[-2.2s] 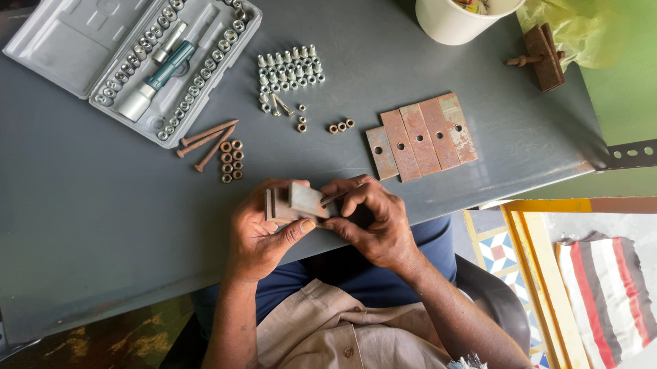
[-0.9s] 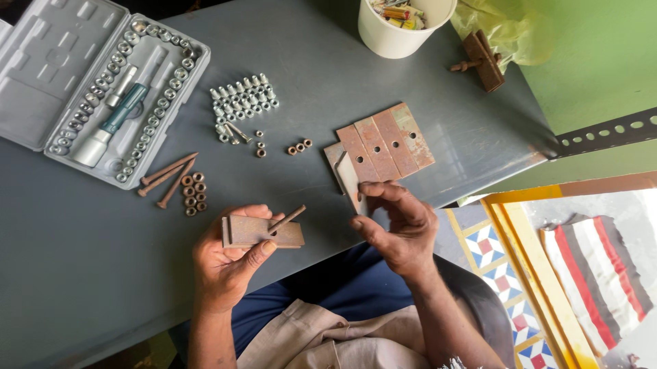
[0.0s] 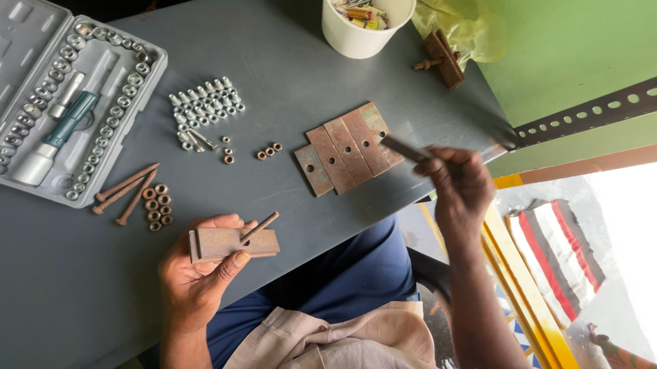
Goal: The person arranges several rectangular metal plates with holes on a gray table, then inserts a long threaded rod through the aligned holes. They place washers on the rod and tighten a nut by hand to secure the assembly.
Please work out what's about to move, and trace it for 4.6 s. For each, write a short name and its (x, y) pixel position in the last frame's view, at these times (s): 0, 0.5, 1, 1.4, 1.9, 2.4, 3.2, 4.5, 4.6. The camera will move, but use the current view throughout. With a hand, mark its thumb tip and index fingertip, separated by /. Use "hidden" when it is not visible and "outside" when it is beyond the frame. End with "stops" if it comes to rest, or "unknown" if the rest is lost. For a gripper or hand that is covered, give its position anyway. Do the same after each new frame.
narrow gray metal plate with hole: (409, 152) (421, 122) (423, 132) (411, 123) (394, 121) (387, 122) stops
left hand: (244, 253)/(233, 221) (244, 251)/(233, 221) (238, 255)/(226, 220) (235, 254)/(224, 221) (235, 254)/(225, 223) (234, 253)/(225, 223) (233, 253)/(224, 222) (236, 251)/(223, 217) (234, 253)/(219, 216)
right hand: (428, 162)/(433, 156) (430, 140)/(429, 133) (454, 135)/(452, 125) (410, 141)/(422, 123) (401, 131)/(405, 119) (395, 129)/(398, 114) (394, 131)/(397, 116) (366, 136)/(374, 119) (320, 183)/(324, 173)

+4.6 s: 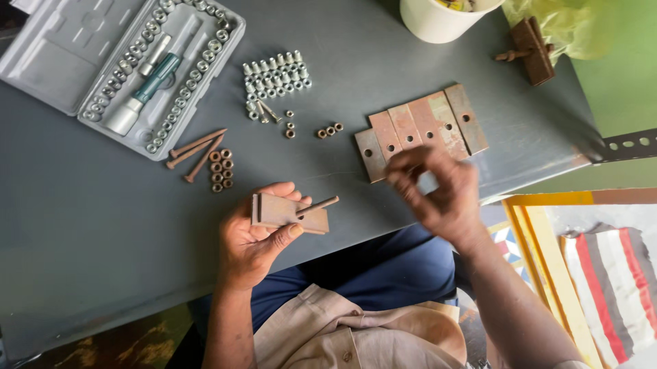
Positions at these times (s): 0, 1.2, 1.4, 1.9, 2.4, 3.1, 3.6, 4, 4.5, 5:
rusty metal plate with hole: (294, 214) (302, 207) (327, 188) (385, 177) (398, 172) (371, 173) (372, 172) (505, 117) (497, 121) (486, 118)
wide rusty metal plate with hole: (256, 210) (276, 213) (288, 212) (289, 213) (290, 213) (291, 212) (289, 213) (295, 215) (292, 215) (289, 217)
right hand: (394, 172)/(400, 162) (320, 231)/(338, 217) (338, 222)/(352, 197) (410, 194)/(388, 179) (427, 185)/(400, 173) (374, 198)/(420, 156) (381, 201)/(404, 173) (511, 147)/(523, 131) (519, 123)/(519, 116) (501, 121)/(508, 102)

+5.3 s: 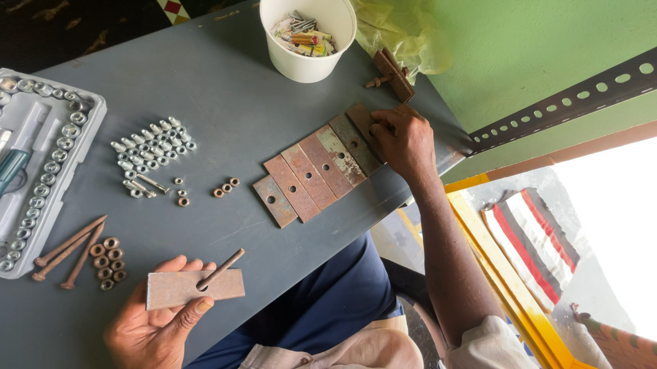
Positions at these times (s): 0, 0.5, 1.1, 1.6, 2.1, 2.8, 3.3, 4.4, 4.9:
wide rusty metal plate with hole: (196, 287) (196, 287) (193, 286) (192, 286) (192, 287) (196, 276) (183, 282) (193, 263) (194, 259)
long rusty bolt with washer: (222, 269) (222, 268) (220, 268) (219, 267) (218, 268) (224, 258) (221, 262) (215, 252) (217, 249)
left hand: (208, 295)/(182, 259) (207, 295)/(183, 260) (203, 294)/(182, 260) (202, 296)/(179, 260) (203, 296)/(179, 260) (210, 289)/(183, 253) (207, 291)/(181, 255) (202, 281)/(186, 273) (204, 280)/(185, 274)
right hand: (376, 129)/(375, 113) (374, 129)/(373, 113) (371, 131)/(371, 115) (386, 123)/(383, 110) (395, 117)/(388, 109) (283, 225)/(282, 222) (209, 310)/(217, 287) (225, 291)/(217, 271) (231, 284)/(221, 266)

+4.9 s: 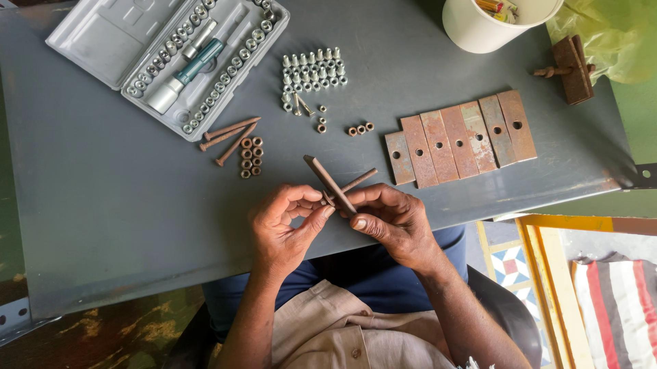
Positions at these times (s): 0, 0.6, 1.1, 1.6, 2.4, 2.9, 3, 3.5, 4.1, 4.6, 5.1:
wide rusty metal plate with hole: (331, 186) (344, 182) (350, 178) (400, 167) (387, 170) (445, 174) (493, 157) (560, 125) (541, 127) (538, 121) (534, 120)
long rusty bolt with washer: (351, 186) (346, 185) (343, 193) (316, 179) (321, 181) (321, 180) (320, 181) (318, 184) (297, 189) stops
left hand: (329, 208)/(318, 196) (330, 214)/(316, 197) (327, 225)/(323, 209) (320, 217)/(312, 201) (325, 219)/(317, 202) (322, 218)/(317, 201) (323, 217)/(318, 200) (318, 220)/(315, 202) (294, 222)/(291, 207) stops
right hand: (356, 222)/(348, 203) (366, 215)/(356, 197) (376, 209)/(362, 192) (434, 191)/(403, 175) (397, 198)/(418, 179) (456, 205)/(475, 184) (504, 192)/(524, 169) (563, 148)/(575, 139) (551, 133)/(563, 117) (549, 128)/(558, 112) (546, 126)/(555, 110)

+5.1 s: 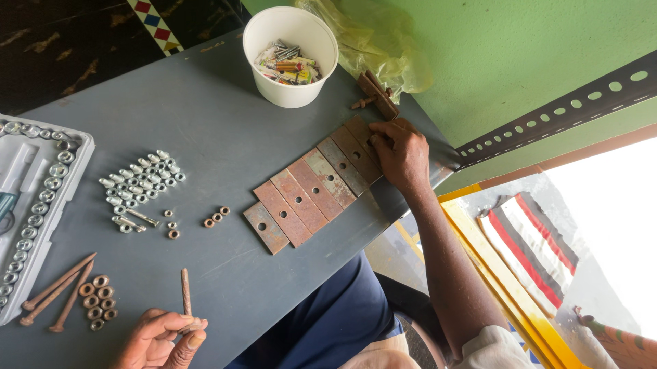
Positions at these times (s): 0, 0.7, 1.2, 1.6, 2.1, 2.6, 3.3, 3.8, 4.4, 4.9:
wide rusty metal plate with hole: (364, 137) (366, 137) (372, 144) (377, 152) (379, 152) (378, 153) (366, 138) stops
right hand: (375, 139)/(375, 125) (377, 138)/(373, 124) (366, 126)/(358, 116) (348, 133)/(344, 118) (346, 134)/(343, 120) (346, 135)/(342, 120) (360, 135)/(353, 120) (373, 163)/(367, 142) (381, 150)/(376, 137) (378, 149)/(375, 141)

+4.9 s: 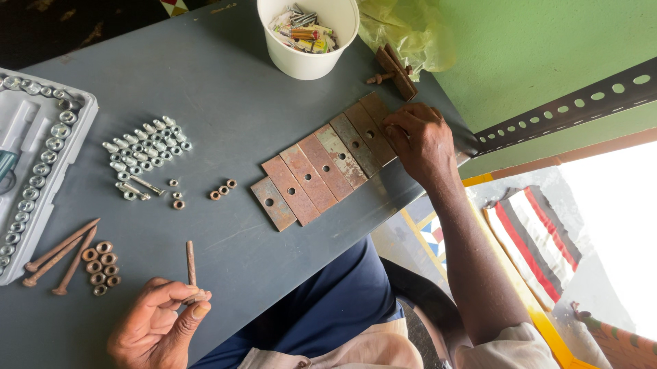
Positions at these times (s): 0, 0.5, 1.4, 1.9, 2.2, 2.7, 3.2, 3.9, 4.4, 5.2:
right hand: (389, 131)/(387, 123) (389, 131)/(387, 122) (386, 132)/(385, 123) (384, 129)/(386, 117) (381, 130)/(384, 114) (222, 294)/(211, 268) (210, 310)/(201, 269) (214, 295)/(211, 285) stops

